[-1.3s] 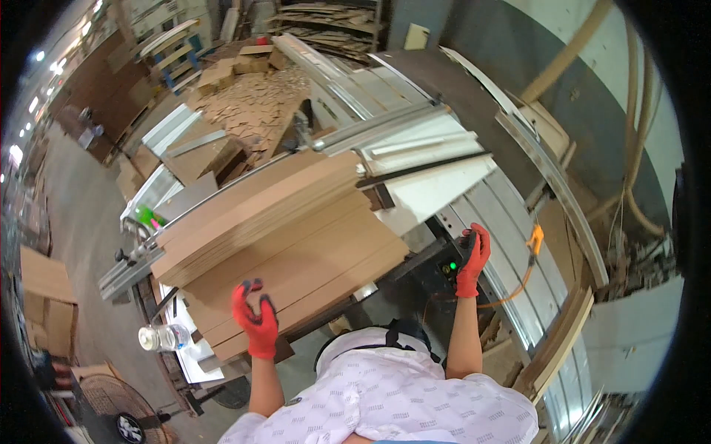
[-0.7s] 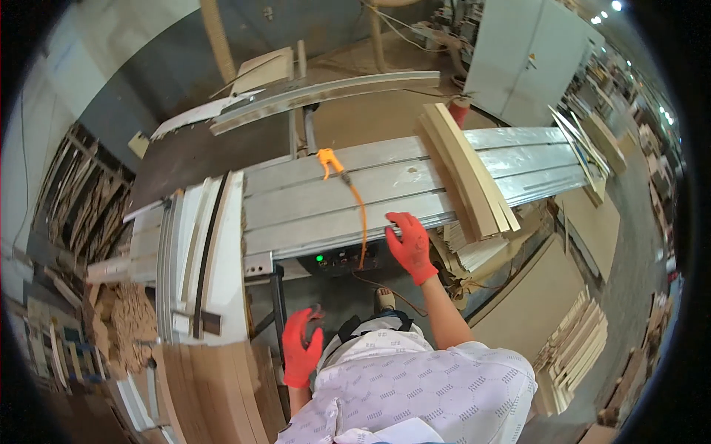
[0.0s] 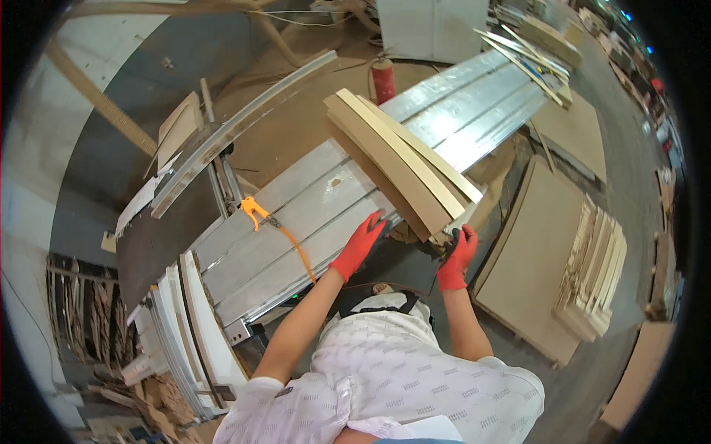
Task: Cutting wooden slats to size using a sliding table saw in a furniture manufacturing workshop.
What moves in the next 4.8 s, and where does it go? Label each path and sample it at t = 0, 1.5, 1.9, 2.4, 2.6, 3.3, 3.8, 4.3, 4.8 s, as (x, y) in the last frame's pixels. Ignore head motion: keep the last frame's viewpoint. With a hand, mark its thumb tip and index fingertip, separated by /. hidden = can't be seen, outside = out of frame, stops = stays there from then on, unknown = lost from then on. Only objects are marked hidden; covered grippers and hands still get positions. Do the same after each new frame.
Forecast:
bundle of wooden slats: (383, 178) (331, 210) (322, 216) (312, 218) (298, 226) (271, 228) (226, 256) (161, 281) (112, 317)
loose bunch of pale wooden slats: (398, 166) (353, 198) (356, 200) (350, 202) (350, 202) (350, 202) (350, 202) (350, 202) hidden
left hand: (384, 227)/(385, 214) (363, 255)/(367, 250) (349, 266)/(346, 262) (329, 271)/(333, 263) (309, 278)/(326, 267) (302, 327)/(303, 302) (274, 350)/(264, 335) (243, 358)/(227, 355) (184, 340)/(176, 344)
right hand: (457, 230)/(462, 224) (373, 251)/(379, 230) (388, 236)/(395, 218) (338, 252)/(340, 233) (327, 255)/(325, 242) (291, 272)/(281, 265) (242, 306)/(235, 296) (192, 338)/(187, 322) (120, 353)/(112, 346)

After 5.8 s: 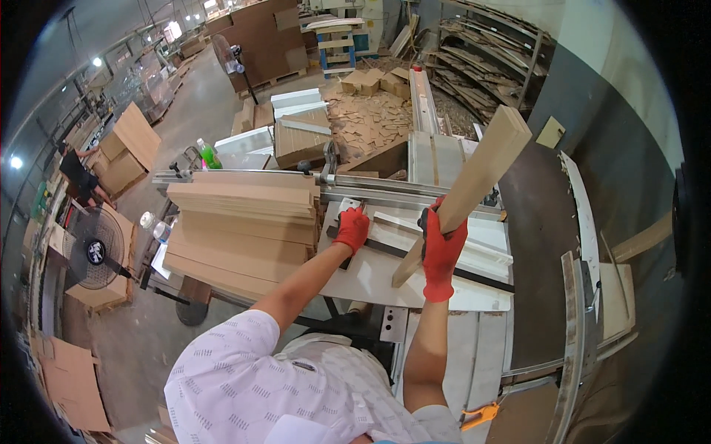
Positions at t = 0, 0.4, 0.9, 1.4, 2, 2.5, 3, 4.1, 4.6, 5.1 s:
bundle of wooden slats: (464, 194) (481, 205) (489, 254) (451, 247) (440, 251) (437, 248) (436, 247) (436, 250) (430, 247) (440, 251)
small dark brown wooden block: (361, 211) (366, 213) (371, 270) (367, 280) stops
left hand: (364, 225)/(362, 219) (370, 224)/(372, 220) (383, 289)/(383, 279) (427, 254)/(429, 231) (415, 251)/(427, 240) (415, 249)/(430, 240) (417, 250)/(431, 240) (433, 258)/(444, 245) stops
right hand: (429, 211)/(438, 204) (436, 220)/(447, 208) (523, 241)/(528, 232) (501, 257)/(499, 255) (484, 268)/(476, 271) (497, 315)/(510, 312) (519, 298)/(527, 298) (513, 276)/(516, 282) (489, 264)/(503, 253) (446, 264)/(458, 243)

